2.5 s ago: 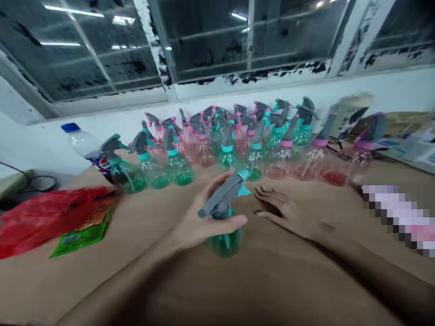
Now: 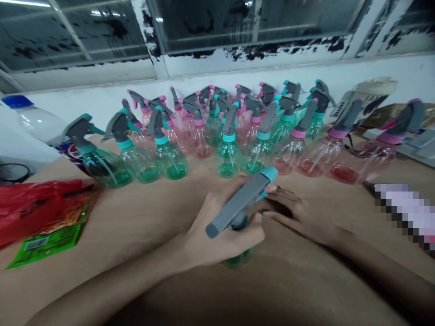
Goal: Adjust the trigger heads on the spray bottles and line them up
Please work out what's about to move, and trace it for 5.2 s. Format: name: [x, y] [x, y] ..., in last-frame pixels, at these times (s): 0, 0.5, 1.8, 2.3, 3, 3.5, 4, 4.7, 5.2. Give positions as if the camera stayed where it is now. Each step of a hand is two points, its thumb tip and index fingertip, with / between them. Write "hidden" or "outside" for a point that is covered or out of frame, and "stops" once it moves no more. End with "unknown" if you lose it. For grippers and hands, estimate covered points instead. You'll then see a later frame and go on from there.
green spray bottle with grey trigger head: [239, 226] [239, 227] [240, 222] [242, 222] [235, 217] [237, 217] [236, 220] [215, 192] [198, 155]
left hand: [254, 219]/[267, 198] [252, 216]/[269, 198] [259, 209]/[242, 228] [257, 217]/[269, 220] [254, 201]/[257, 187] [266, 205]/[267, 178] [269, 208]/[253, 185] [233, 175]/[217, 154] [210, 132]/[193, 116]

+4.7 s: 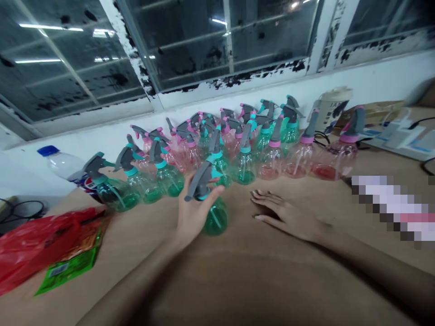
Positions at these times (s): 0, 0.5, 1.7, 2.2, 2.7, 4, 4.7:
green spray bottle with grey trigger head: [210, 204] [194, 172] stops
green spray bottle with grey trigger head: [218, 160] [218, 160] [216, 165] [220, 204] [208, 285] [216, 222] [213, 222]
left hand: [221, 187]/[206, 172] [201, 153]/[186, 142] [188, 229]/[178, 207] [197, 236]/[188, 210] [226, 256]/[224, 216] [234, 207]/[242, 192] [234, 207]/[239, 192]
right hand: [260, 219]/[251, 199] [260, 219]/[251, 200] [209, 171]/[225, 160] [219, 216]/[232, 193] outside/[219, 253] [247, 214]/[238, 200] [249, 214]/[240, 201]

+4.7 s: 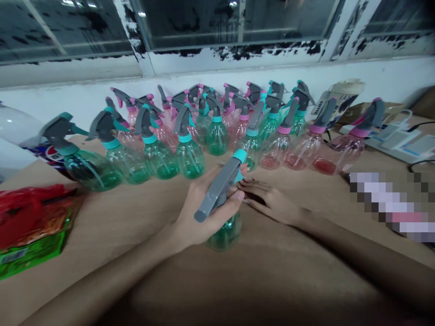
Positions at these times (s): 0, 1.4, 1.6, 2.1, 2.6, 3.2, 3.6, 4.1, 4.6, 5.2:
green spray bottle with grey trigger head: [222, 210] [224, 214] [224, 213] [225, 220] [226, 214] [226, 217] [227, 217] [219, 221] [228, 260] [225, 257]
left hand: [243, 193]/[249, 177] [243, 195]/[244, 189] [242, 197]/[245, 182] [245, 201]/[247, 195] [244, 200]/[242, 192] [244, 203]/[246, 191] [248, 201]/[256, 185] [239, 193]/[253, 178] [260, 224]/[287, 220] [261, 219]/[280, 221]

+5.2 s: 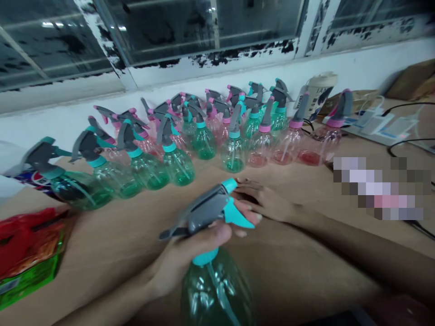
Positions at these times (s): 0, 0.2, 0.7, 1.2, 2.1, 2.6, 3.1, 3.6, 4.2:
green spray bottle with grey trigger head: [210, 263] [195, 208] [200, 159] [203, 150] stops
green spray bottle with grey trigger head: [233, 145] [233, 145] [233, 145] [233, 145] [236, 143] [241, 162] [228, 228] [233, 230] [217, 209]
left hand: [232, 223]/[253, 221] [209, 189]/[213, 187] [209, 137]/[203, 132] [214, 129]/[199, 119] [244, 144]/[229, 127] [252, 162]/[235, 150] [250, 255]/[235, 219] [253, 224]/[253, 189] [232, 204]/[245, 194]
right hand: [240, 204]/[230, 191] [239, 204]/[230, 189] [239, 204]/[230, 188] [239, 203]/[230, 189] [243, 193]/[236, 187] [270, 167]/[272, 160] [253, 185]/[255, 178] stops

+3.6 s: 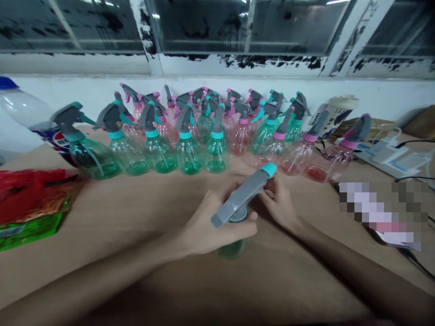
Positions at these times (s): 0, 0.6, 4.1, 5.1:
green spray bottle with grey trigger head: [235, 219] [223, 198] [234, 219] [232, 218]
left hand: [256, 217]/[261, 185] [239, 196]/[252, 190] [239, 219]/[261, 214] [243, 213]/[257, 208]

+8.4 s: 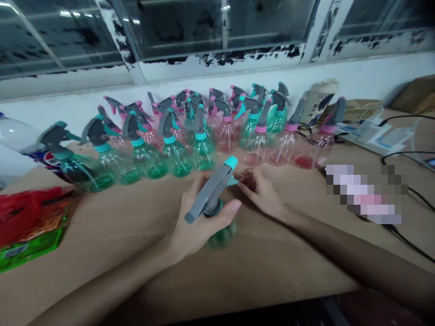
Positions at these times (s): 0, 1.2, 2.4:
green spray bottle with grey trigger head: [217, 209] [227, 150] [231, 140]
left hand: [233, 201]/[225, 181] [232, 156]/[221, 145] [249, 160]/[249, 140]
right hand: [240, 185]/[242, 178] [252, 172]/[253, 166] [253, 173]/[257, 166]

